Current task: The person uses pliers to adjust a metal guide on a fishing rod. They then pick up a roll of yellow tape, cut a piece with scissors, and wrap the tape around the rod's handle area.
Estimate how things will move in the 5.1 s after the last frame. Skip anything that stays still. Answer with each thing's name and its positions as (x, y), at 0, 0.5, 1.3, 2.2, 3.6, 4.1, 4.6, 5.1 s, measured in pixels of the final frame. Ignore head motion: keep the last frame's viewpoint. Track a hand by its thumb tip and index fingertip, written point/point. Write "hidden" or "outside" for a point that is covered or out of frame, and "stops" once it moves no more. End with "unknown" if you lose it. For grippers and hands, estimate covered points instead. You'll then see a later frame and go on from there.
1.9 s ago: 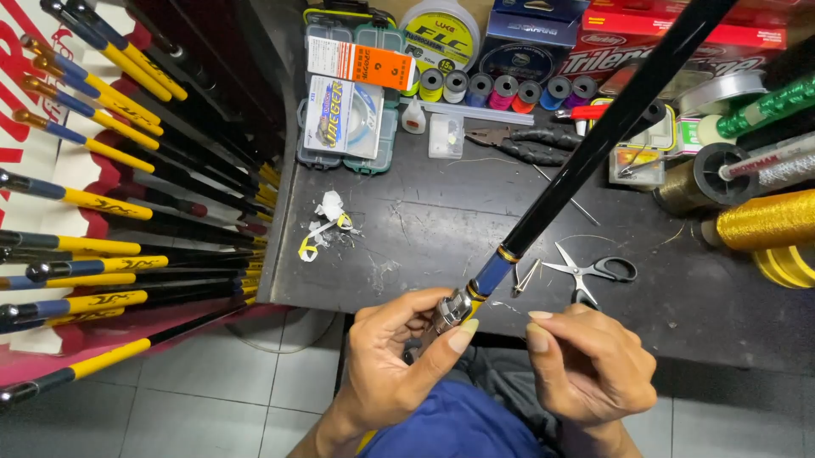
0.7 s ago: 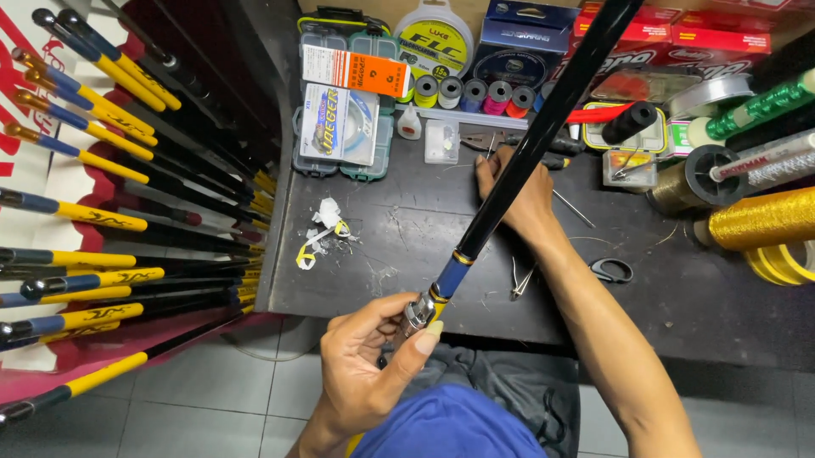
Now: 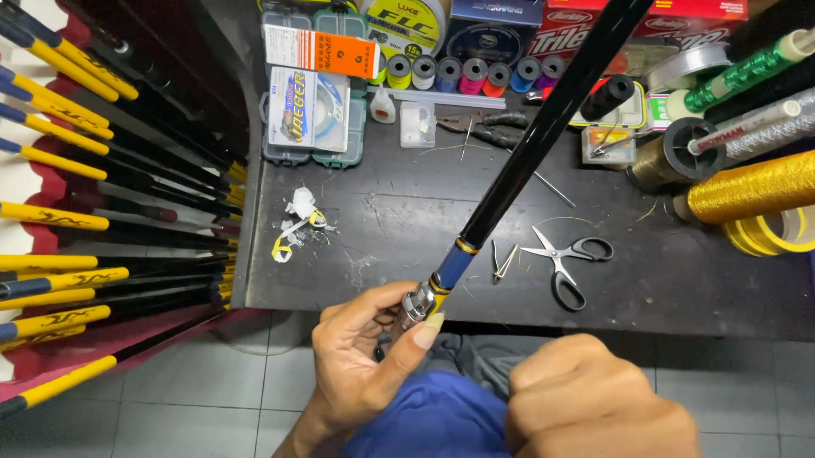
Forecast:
black, blue and yellow fishing rod: (456, 263) (479, 243) (556, 211) (744, 49) outside outside outside outside
metal nail clipper: (503, 263) (513, 258) (598, 217) outside outside outside outside (814, 52)
left hand: (432, 328)/(429, 293) (462, 308)/(443, 274) (519, 290)/(505, 248) (622, 118)/(686, 140) (682, 97)/(672, 26) (677, 94)/(665, 32) (662, 81)/(657, 27) (658, 76)/(654, 24)
right hand: (528, 446)/outside (497, 253)/(521, 240) (596, 240)/(598, 253) outside (745, 31)/(789, 30) outside (731, 141)/outside (716, 135)/outside

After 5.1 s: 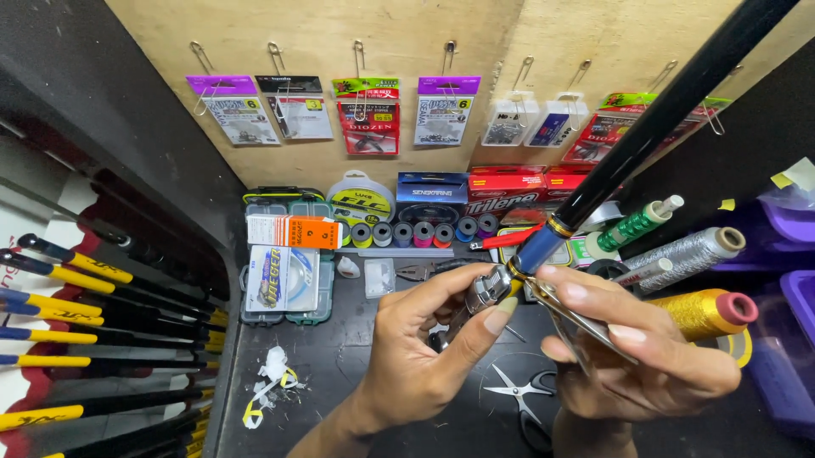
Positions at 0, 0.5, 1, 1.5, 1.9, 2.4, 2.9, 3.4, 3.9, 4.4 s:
metal nail clipper: (578, 321) (575, 319) (575, 318) (580, 318) (597, 324) (598, 323) (587, 326) (584, 325) (581, 319) (612, 323)
left hand: (503, 316)/(499, 272) (500, 315)/(498, 271) (502, 314)/(497, 271) (505, 313)/(501, 273) (502, 316)/(504, 274) (521, 327)/(503, 275) (512, 320)/(505, 272) (507, 317)/(505, 272) (510, 315)/(507, 271) (519, 326)/(502, 272)
right hand: (550, 357)/(638, 342) (552, 350)/(631, 338) (557, 347)/(630, 335) (559, 345)/(634, 331) (571, 360)/(665, 343) (573, 361)/(666, 341) (557, 360)/(654, 347) (555, 350)/(639, 343) (556, 357)/(636, 337) (585, 357)/(677, 333)

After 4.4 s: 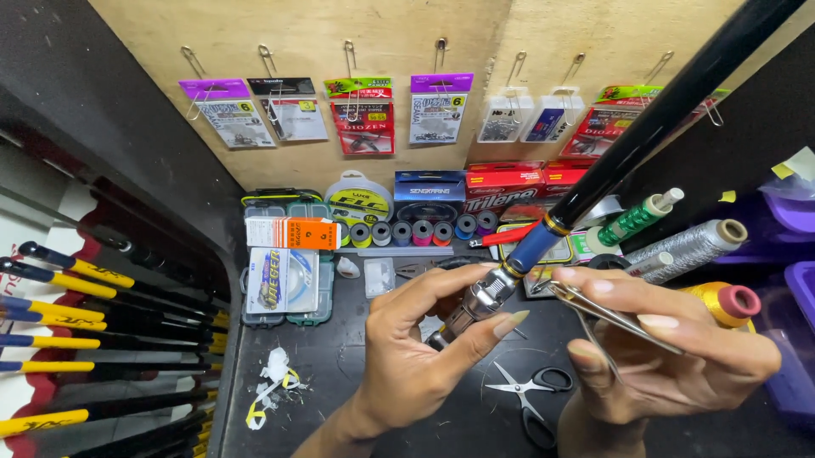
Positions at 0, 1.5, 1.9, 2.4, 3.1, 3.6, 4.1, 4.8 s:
black, blue and yellow fishing rod: (534, 248) (535, 255) (535, 255) (534, 253) (529, 278) (525, 297) (524, 283) (545, 284)
metal nail clipper: (606, 321) (578, 329) (572, 330) (570, 326) (663, 328) hidden hidden (626, 396)
left hand: (513, 325)/(495, 271) (498, 319)/(498, 273) (500, 318)/(499, 273) (502, 319)/(500, 273) (479, 330)/(506, 307) (472, 331)/(526, 352) (476, 322)/(520, 332) (511, 339)/(506, 314)
right hand: (580, 355)/(672, 330) (545, 358)/(636, 345) (548, 358)/(629, 349) (550, 356)/(626, 347) (671, 362)/(720, 333) (514, 331)/(526, 345) (452, 372)/(458, 373) (637, 415)/(692, 398)

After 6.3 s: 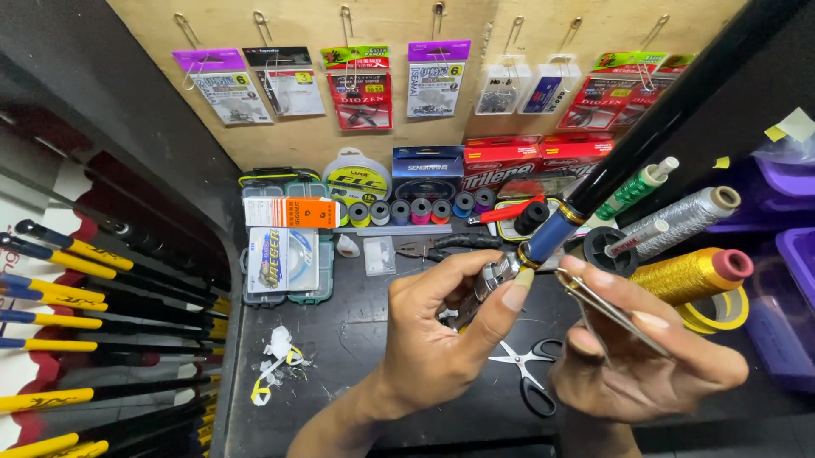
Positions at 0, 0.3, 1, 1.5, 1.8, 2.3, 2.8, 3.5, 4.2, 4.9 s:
black, blue and yellow fishing rod: (549, 237) (506, 228) (390, 223) (387, 196) (392, 195) (413, 198) (423, 197) (496, 201) (499, 204) (466, 213)
metal nail clipper: (605, 313) (529, 322) (425, 335) stops
left hand: (517, 291)/(508, 263) (480, 300)/(467, 261) (384, 301)/(369, 251) (379, 288)/(368, 234) (384, 284)/(374, 231) (397, 284)/(386, 235) (405, 283)/(395, 231) (473, 277)/(454, 236) (476, 279)/(459, 236) (455, 277)/(433, 221)
right hand: (587, 333)/(655, 331) (474, 328)/(483, 328) (418, 268)/(433, 265) (417, 275)/(436, 276) (421, 277)/(435, 279) (411, 270)/(429, 272) (406, 262)/(433, 266) (546, 271)/(561, 256) (541, 262)/(556, 252) (480, 229)/(477, 230)

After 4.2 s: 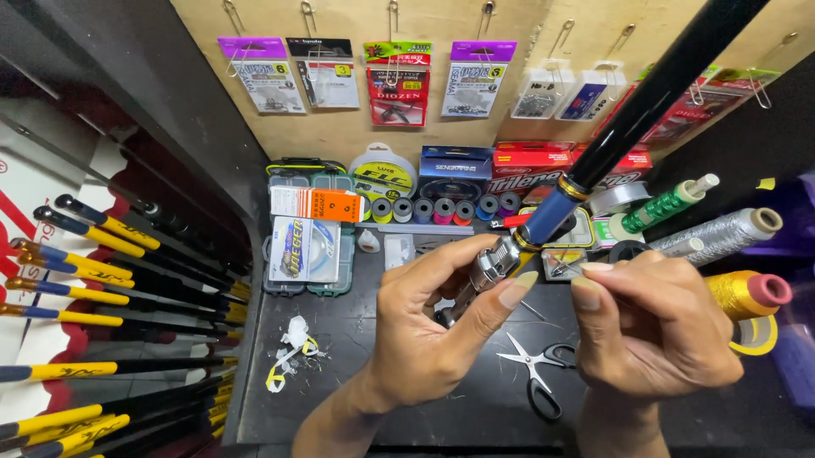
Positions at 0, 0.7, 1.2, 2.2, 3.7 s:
black, blue and yellow fishing rod: (549, 215) (515, 221) (505, 220) (499, 214) (552, 215)
thin metal needle: (565, 265) hidden hidden hidden (431, 298)
left hand: (520, 289)/(503, 244) (498, 285)/(479, 227) (486, 284)/(452, 236) (479, 287)/(479, 236) (565, 357)/(566, 331)
right hand: (585, 276)/(600, 267) (509, 235)/(506, 236) (479, 248)/(477, 248) (481, 305)/(488, 319) (422, 422)/(439, 405)

